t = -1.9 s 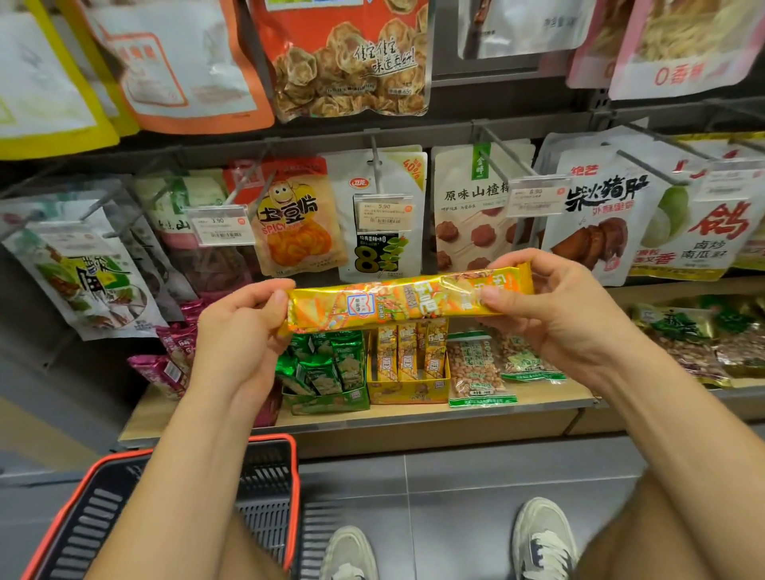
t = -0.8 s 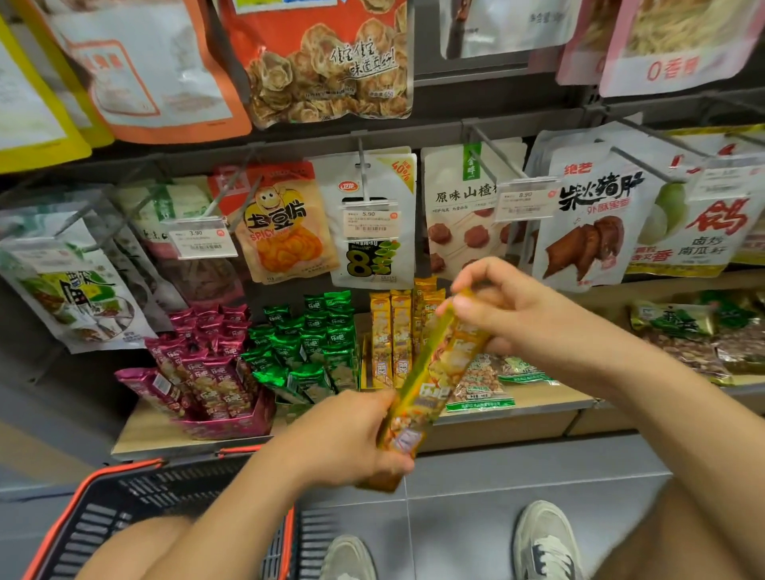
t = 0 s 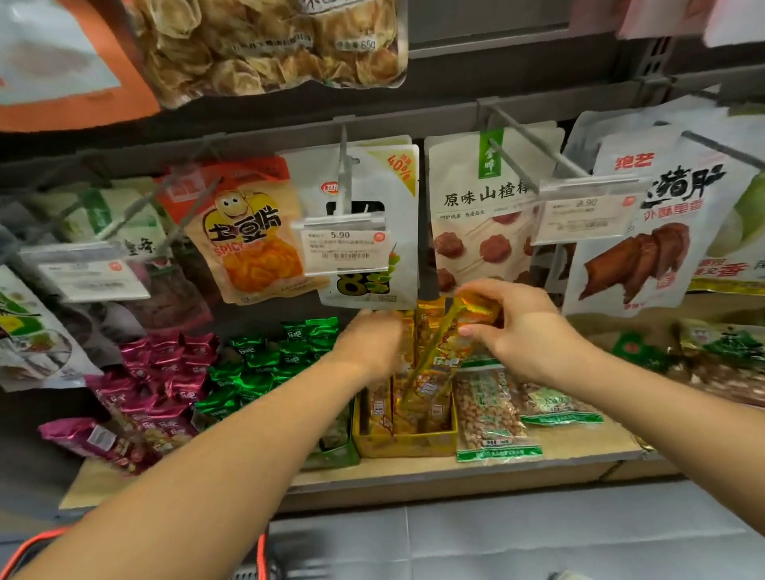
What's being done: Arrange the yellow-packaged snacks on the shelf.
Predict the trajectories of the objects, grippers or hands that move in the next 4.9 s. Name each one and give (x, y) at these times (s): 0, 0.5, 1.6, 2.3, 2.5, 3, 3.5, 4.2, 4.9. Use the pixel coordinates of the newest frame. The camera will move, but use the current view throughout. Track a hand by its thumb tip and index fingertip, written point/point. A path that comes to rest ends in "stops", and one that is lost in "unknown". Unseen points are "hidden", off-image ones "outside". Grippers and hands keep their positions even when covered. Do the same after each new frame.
long yellow snack packet: (440, 359) (435, 382) (438, 405) stops
long yellow snack packet: hidden hidden (369, 401) (428, 486) outside outside outside outside (377, 503)
left hand: (394, 354)/(400, 327) (389, 344)/(396, 316) (375, 405)/(376, 364) (371, 369)/(359, 350) (306, 359)/(351, 341) (295, 398)/(317, 388) (338, 432)/(346, 406) (375, 431)/(369, 369) (398, 429)/(383, 411)
right hand: (454, 330)/(446, 296) (429, 369)/(420, 338) (414, 338)/(405, 316) (342, 406)/(310, 378) (309, 468)/(333, 420) (365, 448)/(305, 466) (330, 522)/(354, 476) (352, 509)/(338, 403) (362, 517)/(364, 424)

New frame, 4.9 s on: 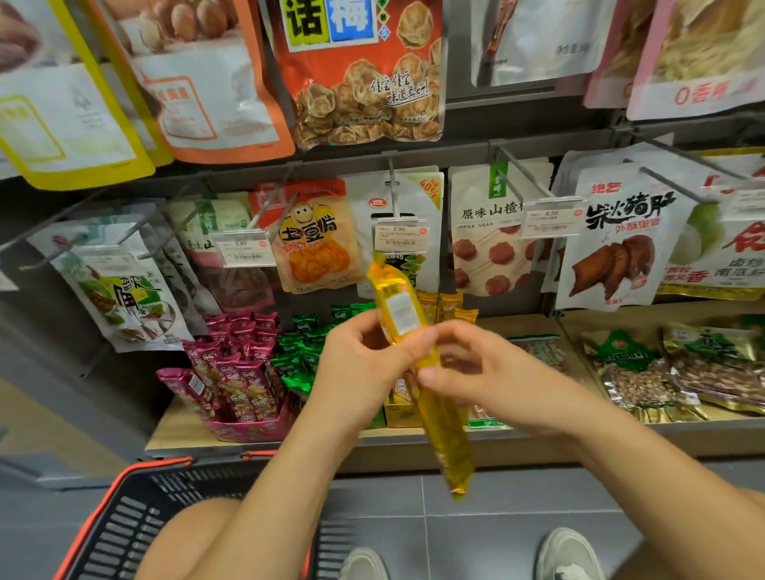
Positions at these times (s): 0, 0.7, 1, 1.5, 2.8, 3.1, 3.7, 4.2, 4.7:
long yellow snack packet: (454, 368) (454, 368) (454, 368) (454, 368) (454, 368) (454, 368) (457, 332) (460, 326) (460, 326)
long yellow snack packet: (422, 377) (483, 331) (472, 335) (469, 340) (414, 357) (426, 346) (429, 351) stops
left hand: (436, 333)/(426, 327) (430, 385)/(427, 338) (408, 389)/(406, 344) (419, 425)/(390, 382) (406, 337)/(424, 324) (418, 324)/(430, 313) (424, 327)/(422, 311) (401, 317)/(406, 305) (408, 323)/(410, 312)
right hand: (414, 379)/(412, 340) (512, 294)/(510, 292) (516, 292)/(517, 290) (515, 287)/(516, 273) (491, 353)/(482, 332) (466, 332)/(475, 290) (454, 323)/(448, 290) (440, 339)/(425, 306) (444, 330)/(424, 304)

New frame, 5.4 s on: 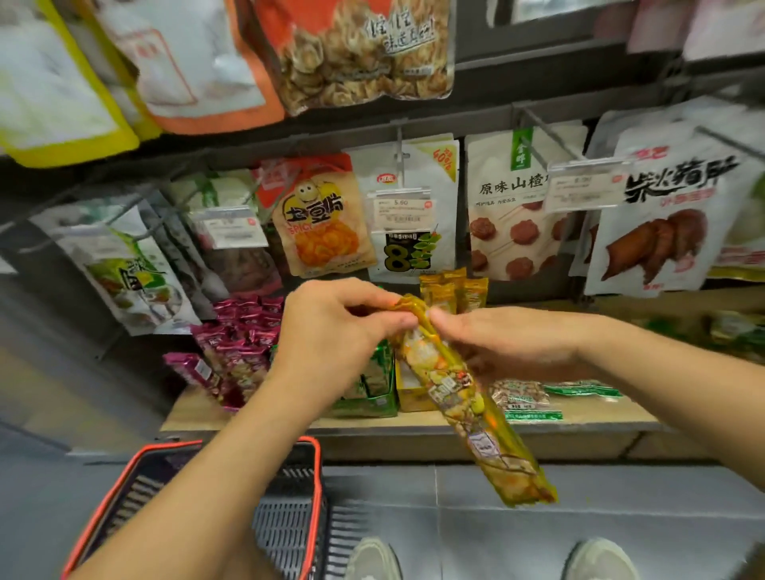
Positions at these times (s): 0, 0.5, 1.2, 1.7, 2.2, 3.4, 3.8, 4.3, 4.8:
long yellow snack packet: (466, 404) (475, 453) (406, 386) (394, 415) (499, 331) (420, 322) (425, 315) (444, 321) (426, 353)
left hand: (416, 316)/(413, 305) (391, 306)/(410, 303) (327, 259)/(356, 269) (453, 365)/(440, 342) (462, 422)/(458, 383) (334, 290)/(346, 275) (311, 281)/(334, 271) (346, 303)/(345, 364) (452, 334)/(440, 310)
right hand: (424, 314)/(402, 361) (407, 366)/(423, 378) (427, 341)/(417, 397) (434, 341)/(417, 319) (549, 258)/(534, 258) (521, 308)/(508, 296) (541, 296)/(518, 288) (536, 291)/(524, 269) (442, 335)/(429, 278)

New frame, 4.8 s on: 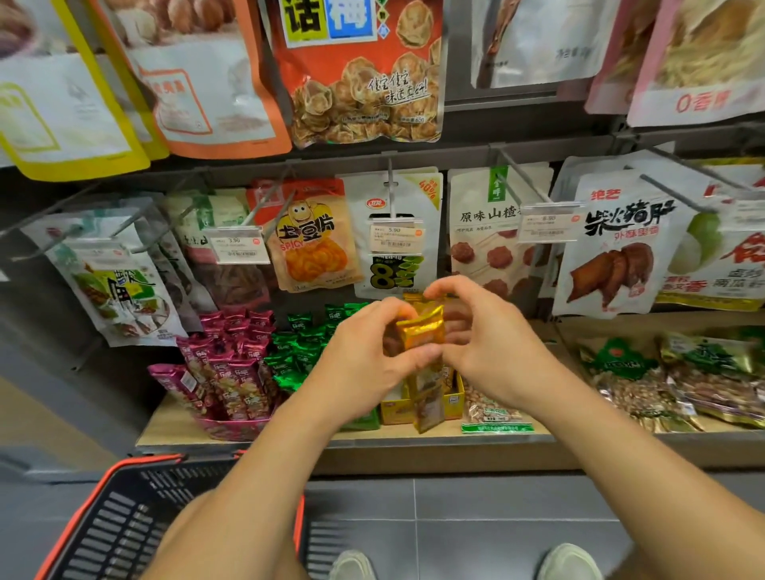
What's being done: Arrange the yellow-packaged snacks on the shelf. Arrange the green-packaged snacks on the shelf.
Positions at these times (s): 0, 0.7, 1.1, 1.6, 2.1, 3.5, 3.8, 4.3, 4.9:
long yellow snack packet: (423, 362) (425, 327) (412, 318) (403, 307) (403, 307) hidden hidden hidden hidden
long green snack packet: hidden hidden hidden hidden (354, 373) (432, 424) (433, 422) (303, 435) (217, 415)
left hand: (438, 348)/(427, 326) (415, 331)/(404, 324) (391, 307)/(389, 302) (374, 318)/(383, 312) (358, 379)/(355, 340) (356, 295)/(386, 311) (317, 282)/(346, 275) (151, 299)/(174, 312) (175, 340)/(196, 327)
right hand: (428, 349)/(418, 298) (460, 321)/(461, 308) (450, 320)/(444, 300) (441, 315)/(434, 286) (359, 372)/(357, 343) (370, 345)/(348, 327) (355, 328)/(328, 315) (231, 404)/(218, 408) (166, 383)/(200, 392)

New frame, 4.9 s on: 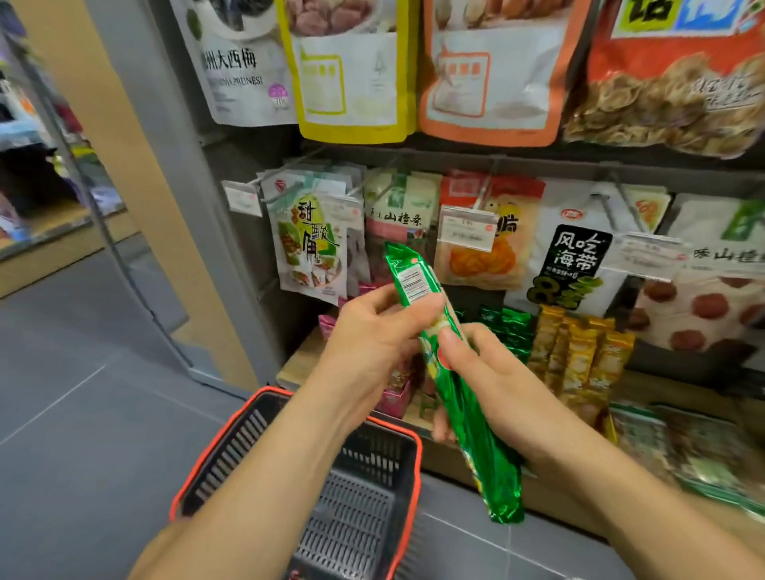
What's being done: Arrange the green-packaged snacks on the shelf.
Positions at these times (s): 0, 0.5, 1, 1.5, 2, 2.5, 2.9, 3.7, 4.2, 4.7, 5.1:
long green snack packet: (458, 383) (445, 312) (533, 350) (610, 325) (576, 335) (581, 363) (596, 369) (583, 388) (523, 371) (511, 376) hidden
left hand: (441, 302)/(441, 295) (462, 299)/(454, 297) (542, 397)/(530, 363) (527, 420)/(521, 370) (477, 338)/(480, 317) (462, 356)/(488, 349) (505, 393)/(486, 380) (484, 386)/(497, 370) (487, 370)/(502, 346) (518, 367)/(516, 336) (511, 379)/(507, 367)
right hand: (439, 339)/(430, 356) (456, 350)/(441, 334) (545, 309)/(541, 277) (653, 286)/(645, 273) (676, 319)/(646, 303) (664, 348)/(688, 333) (666, 357)/(674, 337) (604, 354)/(593, 333) (531, 353)/(519, 332) (517, 370)/(513, 348) (518, 352)/(512, 334)

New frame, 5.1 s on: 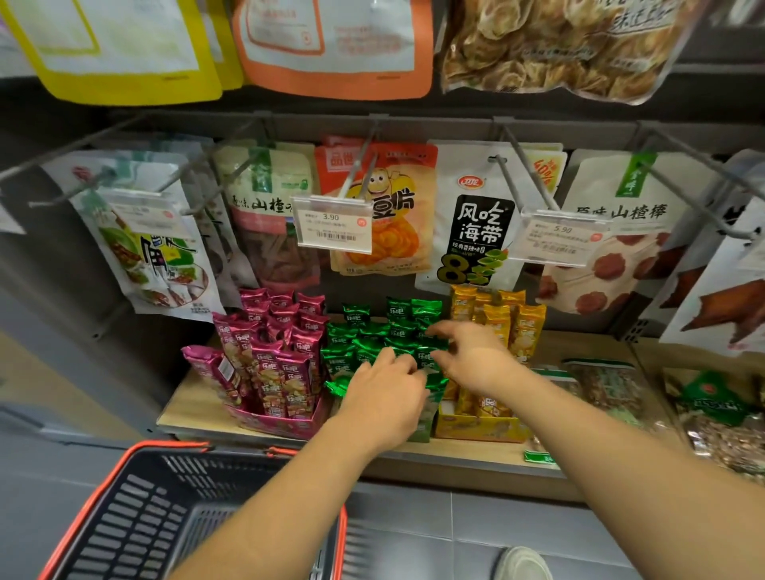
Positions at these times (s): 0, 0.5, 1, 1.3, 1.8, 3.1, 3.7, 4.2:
long green snack packet: hidden (434, 359) (469, 344) (481, 438) (476, 460) (439, 395) (446, 400) (443, 411)
left hand: (427, 386)/(423, 368) (427, 383)/(433, 379) (411, 384)/(427, 372) (458, 377)/(474, 375) (455, 392)/(428, 283) (370, 320)/(385, 339) (384, 349)/(397, 331) (393, 354)/(399, 322)
right hand: (432, 350)/(424, 328) (434, 365)/(423, 341) (525, 334)/(498, 296) (544, 356)/(517, 330) (439, 401)/(414, 359) (417, 457)/(438, 382) (424, 445)/(434, 344) (436, 473)/(426, 373)

